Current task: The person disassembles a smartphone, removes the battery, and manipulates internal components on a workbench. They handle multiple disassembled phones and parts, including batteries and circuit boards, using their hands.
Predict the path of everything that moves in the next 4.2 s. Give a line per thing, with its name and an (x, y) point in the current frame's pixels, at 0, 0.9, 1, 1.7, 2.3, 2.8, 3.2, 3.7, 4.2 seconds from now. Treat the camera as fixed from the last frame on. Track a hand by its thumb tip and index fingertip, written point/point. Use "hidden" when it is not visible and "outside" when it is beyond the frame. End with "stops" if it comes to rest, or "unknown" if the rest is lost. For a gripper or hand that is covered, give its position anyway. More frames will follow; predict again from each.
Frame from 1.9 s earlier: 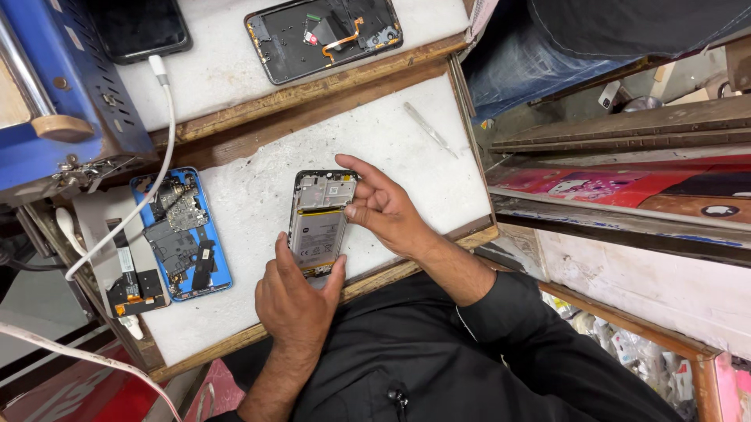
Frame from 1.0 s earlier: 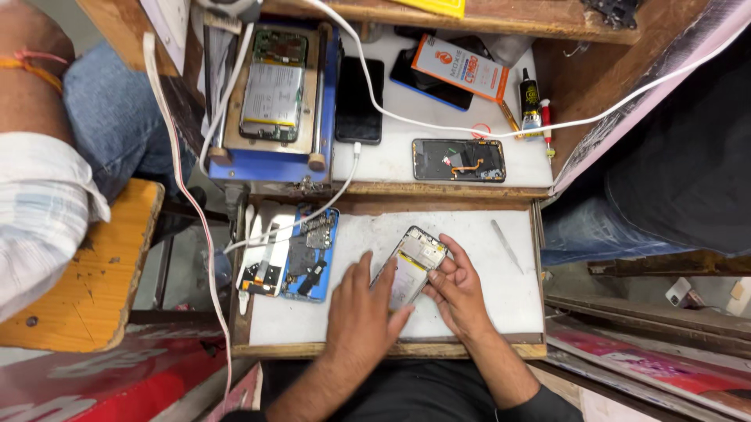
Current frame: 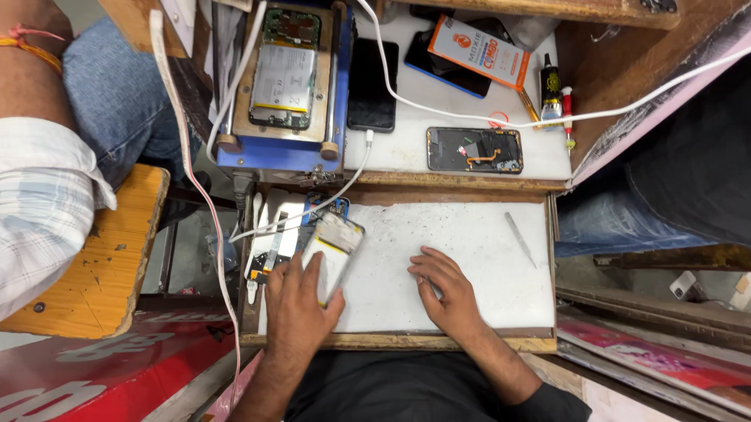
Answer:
black phone frame with white battery: (329, 256) (314, 244) (313, 247) (424, 270) (392, 261) (390, 257) (397, 257) (351, 238) (351, 238)
green phone frame with circuit board: (285, 70) (285, 70) (285, 70) (285, 70) (297, 71) (455, 267) (457, 269) (460, 266) (455, 321)
silver battery with green pull tab: (284, 80) (284, 80) (284, 80) (284, 80) (299, 80) (448, 274) (450, 278) (454, 276) (449, 322)
left hand: (337, 291)/(314, 253) (339, 279)/(318, 248) (332, 284)/(318, 253) (403, 305)/(417, 278) (312, 127)/(279, 89) (438, 316)/(422, 281) (384, 285)/(385, 246) (357, 276)/(339, 249) (459, 360)/(442, 360)
right hand: (422, 280)/(413, 272) (424, 288)/(414, 279) (424, 289)/(413, 279) (452, 281)/(450, 258) (396, 288)/(394, 250) (503, 258)/(480, 234) (489, 256)/(478, 236) (505, 249)/(478, 220) (447, 328)/(437, 266)

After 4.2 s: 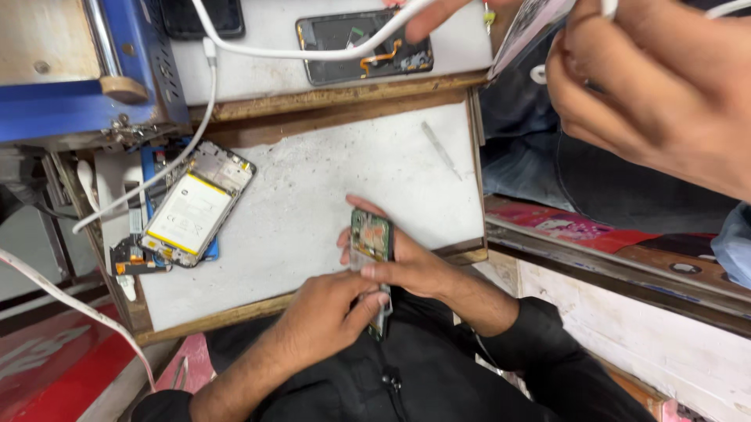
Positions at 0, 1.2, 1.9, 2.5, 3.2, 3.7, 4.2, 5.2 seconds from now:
green phone frame with circuit board: (371, 264) (355, 280) (357, 288) (348, 281) (381, 264) (355, 245) (349, 247) (360, 297)
silver battery with green pull tab: (364, 267) (351, 284) (353, 292) (344, 286) (384, 280) (352, 250) (346, 253) (356, 302)
left hand: (385, 300)/(370, 302) (369, 323)/(360, 326) (370, 326)/(368, 335) (364, 318)/(361, 328) (319, 320)/(327, 339) (367, 287)/(361, 276) (367, 289)/(357, 293) (376, 343)/(373, 350)
right hand: (364, 272)/(349, 199) (347, 311)/(324, 254) (363, 318)/(337, 291) (362, 308)/(322, 274) (392, 262)/(347, 273) (389, 248)/(328, 226) (380, 262)/(329, 230) (364, 337)/(341, 308)

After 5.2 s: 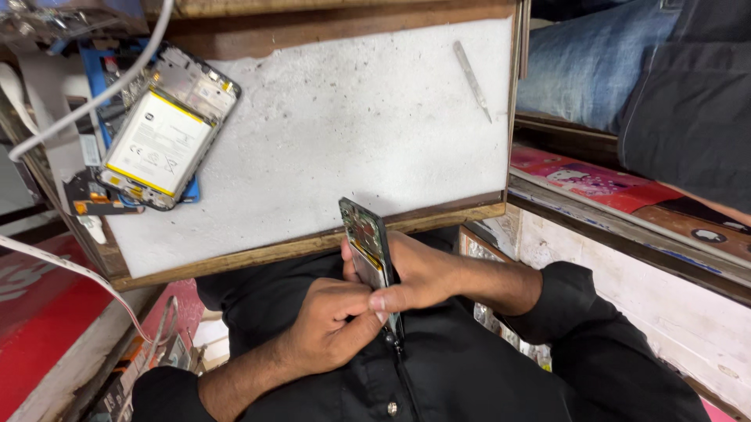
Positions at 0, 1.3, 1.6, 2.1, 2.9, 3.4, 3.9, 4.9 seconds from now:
green phone frame with circuit board: (371, 264) (371, 267) (374, 239) (375, 268) (375, 260) (367, 271) (366, 272) (373, 248)
silver battery with green pull tab: (366, 270) (366, 272) (367, 242) (370, 274) (370, 264) (361, 276) (360, 277) (367, 251)
left hand: (385, 312)/(380, 319) (385, 309)/(376, 319) (381, 285)/(371, 274) (388, 310)/(387, 312) (393, 310)/(389, 304) (381, 317)/(383, 317) (380, 322)/(381, 322) (391, 293)/(384, 292)
right hand: (373, 308)/(346, 268) (370, 299)/(347, 264) (366, 272)/(349, 216) (386, 312)/(352, 271) (371, 300)/(348, 265) (367, 313)/(349, 287) (368, 317)/(349, 286) (372, 273)/(340, 229)

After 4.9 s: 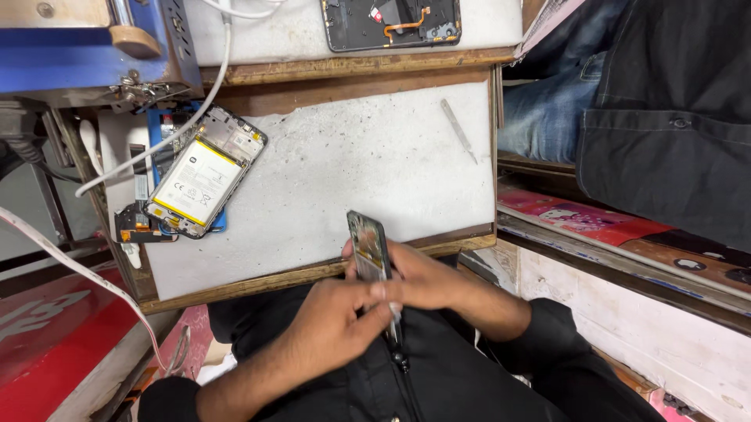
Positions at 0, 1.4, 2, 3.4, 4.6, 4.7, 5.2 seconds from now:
green phone frame with circuit board: (373, 270) (366, 231) (368, 234) (373, 244) (384, 200) (378, 194) (367, 186)
silver battery with green pull tab: (368, 272) (364, 232) (366, 235) (369, 244) (332, 215) (328, 199) (319, 198)
left hand: (390, 310)/(384, 311) (372, 249)/(366, 271) (371, 253)/(364, 276) (381, 273)/(376, 291) (306, 219)/(298, 235) (308, 204)/(292, 198) (321, 206)/(323, 187)
right hand: (373, 290)/(344, 254) (369, 237)/(342, 221) (373, 243)/(340, 225) (371, 257)/(343, 229) (417, 172)/(343, 172) (413, 163)/(343, 163) (401, 165)/(354, 163)

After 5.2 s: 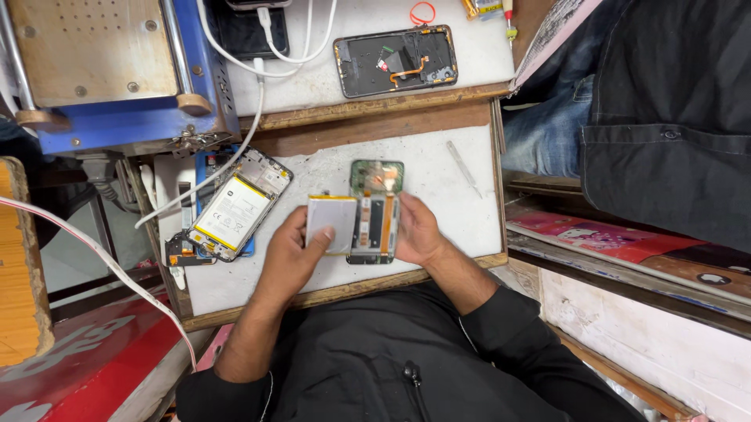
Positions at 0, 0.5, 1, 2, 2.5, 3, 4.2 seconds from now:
silver battery with green pull tab: (331, 225) (342, 241) (294, 219) (238, 211) stops
left hand: (333, 231)/(336, 215) (342, 246)/(346, 225) (299, 220)/(289, 199) (352, 233)/(344, 202) (191, 209)/(182, 200) (183, 165)/(165, 158) (357, 202)/(358, 193)
right hand: (405, 192)/(362, 192) (391, 196)/(365, 198) (402, 190)/(364, 192) (407, 204)/(413, 154) (380, 222)/(375, 208) (386, 215)/(373, 204) (380, 214)/(371, 196)

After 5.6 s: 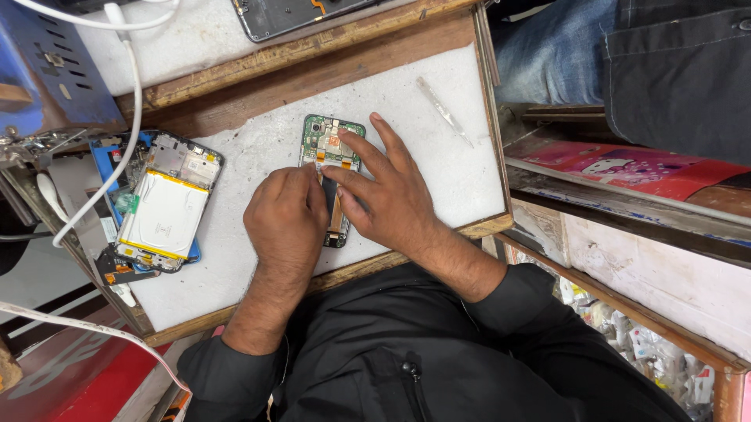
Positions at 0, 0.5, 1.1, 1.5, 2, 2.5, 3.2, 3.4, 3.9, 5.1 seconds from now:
left hand: (312, 176)/(310, 169) (310, 190)/(307, 186) (306, 219)/(303, 218) (303, 228)/(299, 224) (326, 174)/(322, 167) (327, 180)/(324, 173) (318, 223)/(313, 218) (316, 231)/(311, 223) (58, 222)/(48, 214) (320, 184)/(321, 165)
right hand: (344, 193)/(331, 173) (341, 192)/(329, 173) (341, 193)/(329, 176) (343, 195)/(329, 175) (345, 192)/(339, 173) (346, 190)/(340, 172) (346, 189)/(337, 172) (344, 188)/(337, 173) (329, 203)/(325, 172) (341, 192)/(339, 153)

